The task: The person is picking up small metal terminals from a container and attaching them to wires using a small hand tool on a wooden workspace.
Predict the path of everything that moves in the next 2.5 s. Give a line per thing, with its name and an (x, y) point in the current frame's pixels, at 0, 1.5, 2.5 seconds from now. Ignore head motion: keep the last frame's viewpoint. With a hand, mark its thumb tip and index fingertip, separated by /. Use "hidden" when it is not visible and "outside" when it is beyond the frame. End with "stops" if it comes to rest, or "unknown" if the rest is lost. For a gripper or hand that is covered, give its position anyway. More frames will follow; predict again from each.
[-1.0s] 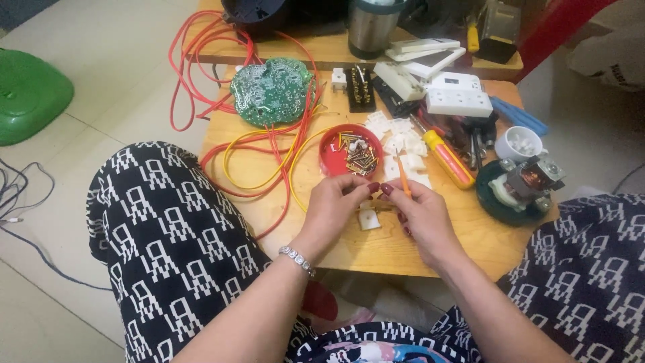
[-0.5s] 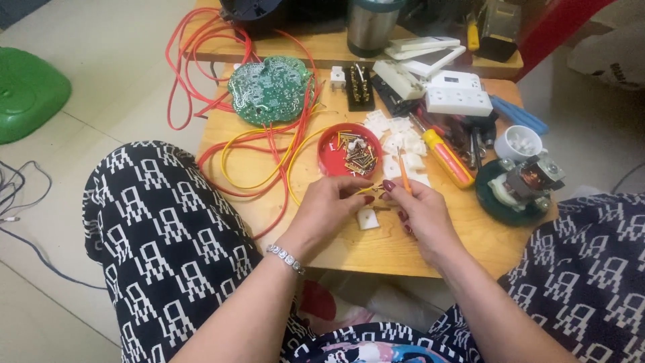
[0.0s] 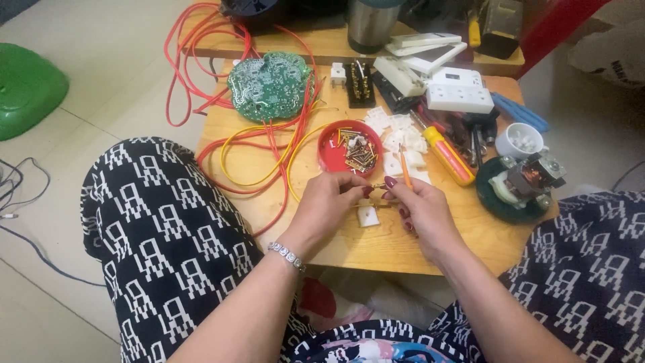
left hand: (364, 197)/(370, 188) (360, 191)/(366, 197) (358, 189)/(361, 205)

